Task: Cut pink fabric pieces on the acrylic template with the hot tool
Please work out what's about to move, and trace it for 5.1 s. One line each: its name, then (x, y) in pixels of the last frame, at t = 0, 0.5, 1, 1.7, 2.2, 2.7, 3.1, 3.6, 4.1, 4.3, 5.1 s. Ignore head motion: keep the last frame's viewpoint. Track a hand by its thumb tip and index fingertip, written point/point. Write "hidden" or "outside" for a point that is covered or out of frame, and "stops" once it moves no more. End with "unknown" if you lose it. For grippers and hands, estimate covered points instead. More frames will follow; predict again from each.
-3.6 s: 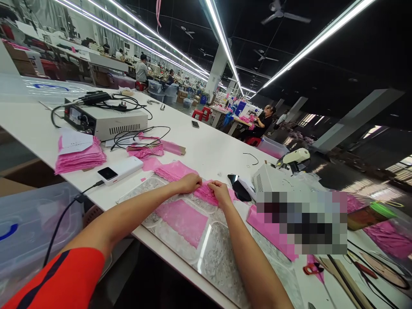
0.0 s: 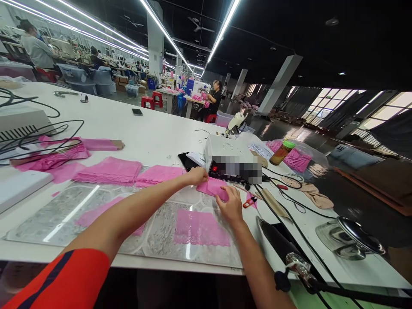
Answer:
pink sheer fabric piece: (215, 187) (211, 182) (201, 216) (205, 213) (203, 225) (207, 228) (198, 222) (196, 221) (193, 220) stops
pink sheer fabric piece: (215, 187) (211, 182) (201, 216) (205, 213) (203, 225) (208, 228) (199, 222) (197, 221) (194, 220) stops
right hand: (218, 194)/(220, 188) (221, 186)/(218, 181) (216, 221)/(208, 216) (218, 213)/(211, 210) (223, 233)/(212, 233) (232, 232)/(227, 230) (239, 240)/(235, 238) (239, 245)/(234, 243) (232, 242)/(230, 244) stops

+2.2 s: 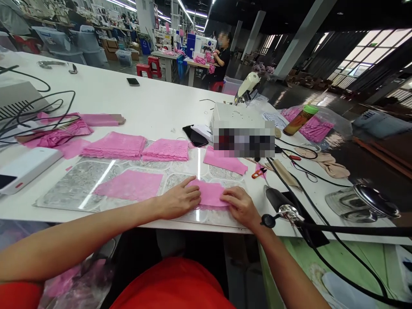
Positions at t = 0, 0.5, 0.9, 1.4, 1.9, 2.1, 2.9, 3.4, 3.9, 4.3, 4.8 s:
pink sheer fabric piece: (210, 194) (215, 196) (205, 191) (203, 190) (201, 190) (200, 190) (200, 190) (213, 200) stops
pink sheer fabric piece: (210, 194) (215, 196) (206, 191) (204, 191) (201, 190) (201, 190) (201, 190) (194, 180) (150, 187) (141, 189) (134, 192)
left hand: (196, 202)/(198, 204) (204, 206)/(199, 206) (233, 214)/(232, 212) (232, 206)/(232, 212) (231, 205)/(233, 212) (230, 205)/(232, 211) (230, 202)/(232, 208) (189, 161)/(185, 165) (133, 167)/(127, 173) (111, 179)/(113, 183) (98, 192)/(102, 194)
right hand: (230, 201)/(219, 201) (238, 199)/(233, 198) (246, 207)/(242, 205) (245, 210)/(240, 209) (239, 208)/(237, 209) (239, 208)/(237, 211) (241, 207)/(238, 211) (242, 211)/(242, 212) (182, 193)/(179, 193) (173, 178)/(171, 182) (157, 188)/(153, 190)

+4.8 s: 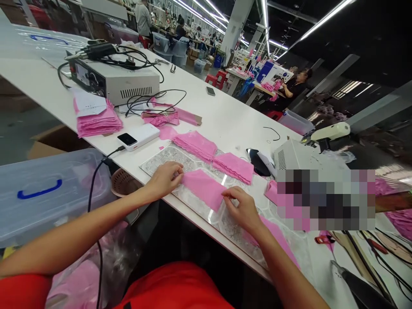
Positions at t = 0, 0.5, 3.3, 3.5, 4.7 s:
right hand: (225, 196)/(221, 195) (219, 210)/(213, 208) (318, 265)/(310, 256) (316, 266)/(308, 257) (312, 268)/(307, 254)

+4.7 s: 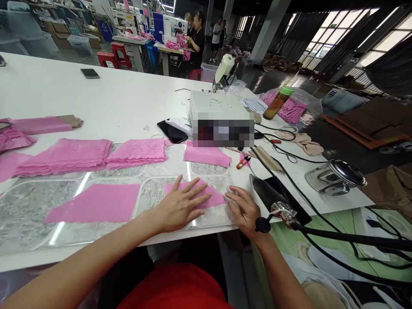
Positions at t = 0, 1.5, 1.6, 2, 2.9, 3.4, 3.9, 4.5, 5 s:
black handheld hot tool: (268, 196) (268, 195) (268, 194) (304, 197) (290, 191) (287, 190) (287, 191) (286, 190) (296, 195)
left hand: (203, 211)/(209, 196) (204, 212)/(207, 192) (204, 212)/(207, 192) (203, 212)/(207, 192) (204, 212)/(207, 192) (204, 213)/(207, 192) (204, 212)/(207, 192) (204, 212)/(207, 192) (201, 210)/(204, 189)
right hand: (230, 203)/(225, 195) (252, 192)/(277, 179) (252, 192)/(277, 179) (293, 189)/(297, 182) (277, 185)/(272, 183) (273, 185)/(270, 182) (274, 186)/(270, 182) (272, 185)/(269, 182) (274, 186)/(279, 174)

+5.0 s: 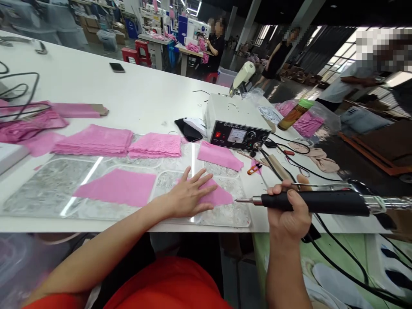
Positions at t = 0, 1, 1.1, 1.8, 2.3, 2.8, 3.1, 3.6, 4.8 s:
black handheld hot tool: (312, 203) (234, 203) (233, 203) (230, 202) (212, 202) (184, 198) (181, 197) (177, 196) (143, 182)
left hand: (211, 206)/(215, 187) (164, 209)/(183, 207) (166, 209)/(183, 207) (164, 208)/(182, 205) (128, 222)/(142, 201) (129, 225)/(141, 202) (129, 225)/(141, 201) (129, 226)/(140, 201) (65, 202)/(93, 189)
right hand: (289, 191)/(295, 181) (221, 199)/(218, 190) (220, 200)/(217, 190) (216, 201)/(215, 195) (201, 199)/(198, 188) (173, 196)/(171, 184) (171, 196)/(168, 183) (167, 196)/(165, 185) (130, 181)/(132, 168)

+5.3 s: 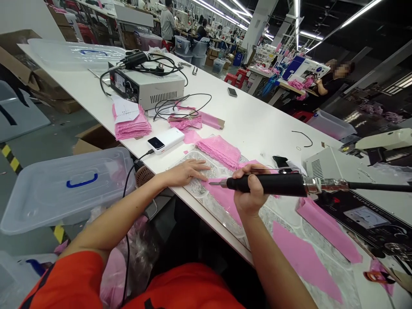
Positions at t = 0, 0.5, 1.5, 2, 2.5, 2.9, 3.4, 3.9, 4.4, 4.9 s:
black handheld hot tool: (268, 185) (252, 179) (258, 174) (254, 173) (302, 176) (284, 174) (285, 173) (282, 173) (343, 212) (338, 212)
left hand: (190, 174)/(209, 182) (189, 173)/(209, 181) (188, 171)/(203, 180) (189, 172)/(205, 181) (197, 173)/(207, 177) (202, 179)/(208, 179) stops
right hand: (250, 176)/(254, 170) (236, 171)/(239, 166) (242, 166)/(245, 164) (237, 165)/(239, 164) (282, 165)/(282, 164) (270, 163)/(271, 164) (269, 164)/(270, 164) (268, 163)/(267, 166) (318, 195)/(318, 195) (315, 196)/(315, 196)

